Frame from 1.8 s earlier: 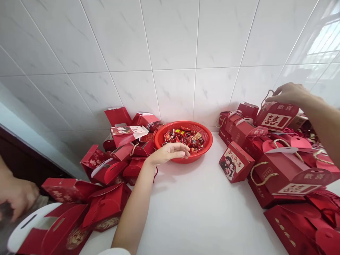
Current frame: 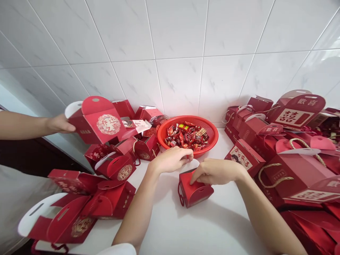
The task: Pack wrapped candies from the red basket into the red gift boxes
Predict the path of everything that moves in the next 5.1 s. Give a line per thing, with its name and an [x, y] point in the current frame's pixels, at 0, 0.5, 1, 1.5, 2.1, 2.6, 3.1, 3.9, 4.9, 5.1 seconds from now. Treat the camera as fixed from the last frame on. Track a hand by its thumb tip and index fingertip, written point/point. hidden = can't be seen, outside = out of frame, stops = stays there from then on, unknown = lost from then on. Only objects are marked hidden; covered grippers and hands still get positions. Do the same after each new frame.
red gift box with round gold emblem and red cord: [194, 188] [203, 178] [205, 183] [201, 182] stops
left hand: [189, 161]/[190, 164] [188, 166]/[192, 169] [208, 162]/[198, 174] [184, 184]/[189, 170] [189, 172]/[194, 163] [182, 142]/[185, 143] [191, 152]/[191, 150] [194, 150]/[190, 152] [196, 151]/[196, 152] [197, 150]/[197, 152]
right hand: [201, 179]/[193, 189] [215, 175]/[211, 172] [218, 175]/[216, 176] [218, 173]/[214, 164] [189, 152]/[184, 145] [190, 146]/[188, 146] [192, 134]/[194, 135] [197, 129]/[203, 126] [199, 127]/[200, 124] [198, 128]/[203, 123]

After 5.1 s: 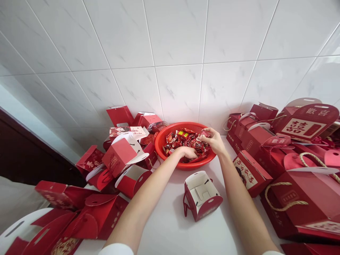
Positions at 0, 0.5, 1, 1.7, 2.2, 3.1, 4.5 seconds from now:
left hand: [196, 161]/[197, 163] [206, 160]/[203, 158] [198, 141]/[194, 146] [195, 136]/[192, 134] [193, 162]/[197, 160] [191, 139]/[192, 140] [197, 159]/[199, 159]
right hand: [197, 138]/[202, 132] [200, 135]/[201, 133] [206, 129]/[205, 130] [201, 132]/[201, 135] [207, 127]/[209, 130] stops

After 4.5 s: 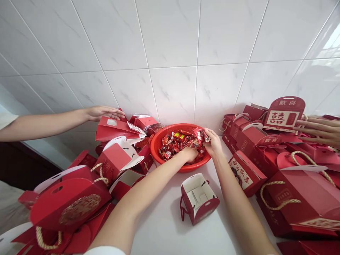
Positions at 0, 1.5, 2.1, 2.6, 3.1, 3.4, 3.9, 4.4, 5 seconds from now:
red gift box with round gold emblem and red cord: [199, 200] [198, 198] [196, 196] [195, 194] [195, 194] [195, 197] [194, 198] [194, 198] [202, 200]
handful of red wrapped candies: [202, 136] [193, 177] [191, 190] [191, 192] [191, 192] [191, 192] hidden hidden hidden
left hand: [193, 161]/[196, 161] [177, 187]/[182, 183] [176, 189]/[182, 181] [176, 190]/[184, 174] [183, 196]/[184, 179] [182, 193]/[183, 183] [185, 187]/[188, 185] [188, 189]/[187, 195] [193, 194]/[195, 193]
right hand: [203, 129]/[205, 130] [191, 175]/[186, 180] [191, 175]/[188, 182] [198, 174]/[187, 169] [206, 191]/[201, 170] [199, 189]/[207, 185] [195, 242]/[196, 209] [197, 197]/[197, 179] [198, 193]/[202, 194]

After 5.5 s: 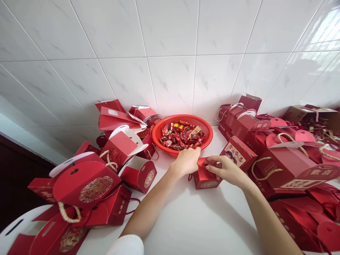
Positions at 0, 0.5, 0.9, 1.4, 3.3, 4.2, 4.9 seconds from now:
red gift box with round gold emblem and red cord: [206, 174] [205, 172] [207, 166] [209, 163] [280, 110] [283, 112] [283, 112]
red gift box with rectangular label and white flaps: [121, 147] [121, 147] [121, 147] [121, 147] [121, 147] [121, 147] [142, 128]
left hand: [192, 164]/[198, 159] [201, 152]/[199, 149] [212, 149]/[211, 142] [220, 158]/[218, 139] [194, 145]/[194, 145] [211, 178]/[214, 165] [196, 179]/[205, 164]
right hand: [205, 166]/[204, 169] [205, 170]/[204, 167] [204, 153]/[205, 153] [204, 146]/[203, 148] [270, 87]/[278, 96] [163, 139]/[156, 141] [169, 117]/[161, 116]

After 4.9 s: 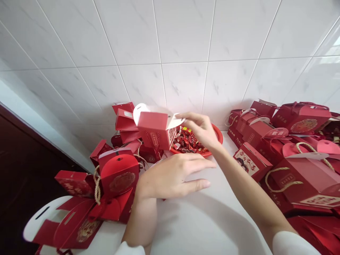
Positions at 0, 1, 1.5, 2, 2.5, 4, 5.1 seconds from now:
red gift box with rectangular label and white flaps: [156, 130] [205, 178] [210, 184] [207, 182] [205, 183] [203, 181] [203, 181]
left hand: [210, 183]/[218, 169] [201, 163]/[203, 169] [198, 179]/[196, 167] [194, 179]/[186, 171] [197, 165]/[190, 167] [192, 158]/[191, 148] [191, 160]/[191, 149]
right hand: [183, 121]/[175, 119] [213, 163]/[217, 167] [228, 195]/[214, 165] [223, 193]/[208, 160] [209, 147]/[203, 139] [197, 144]/[194, 142] [198, 147]/[193, 141]

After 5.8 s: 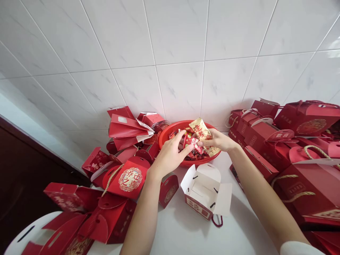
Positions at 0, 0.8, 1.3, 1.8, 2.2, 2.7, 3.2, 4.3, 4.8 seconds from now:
gold snack packet: [203, 135] [210, 145] [205, 189] [201, 189] [198, 190] [201, 187] [206, 185] [198, 193] [198, 192]
red snack packet: [192, 143] [203, 194] stops
left hand: [193, 145]/[187, 131] [203, 164]/[202, 153] [194, 174]/[194, 170] [186, 171]/[187, 170] [184, 170]/[187, 171] [187, 169]/[189, 169] [205, 199]/[207, 197] [201, 180]/[210, 188] [188, 163]/[192, 156]
right hand: [198, 145]/[194, 140] [211, 135]/[207, 151] [206, 186]/[198, 187] unknown

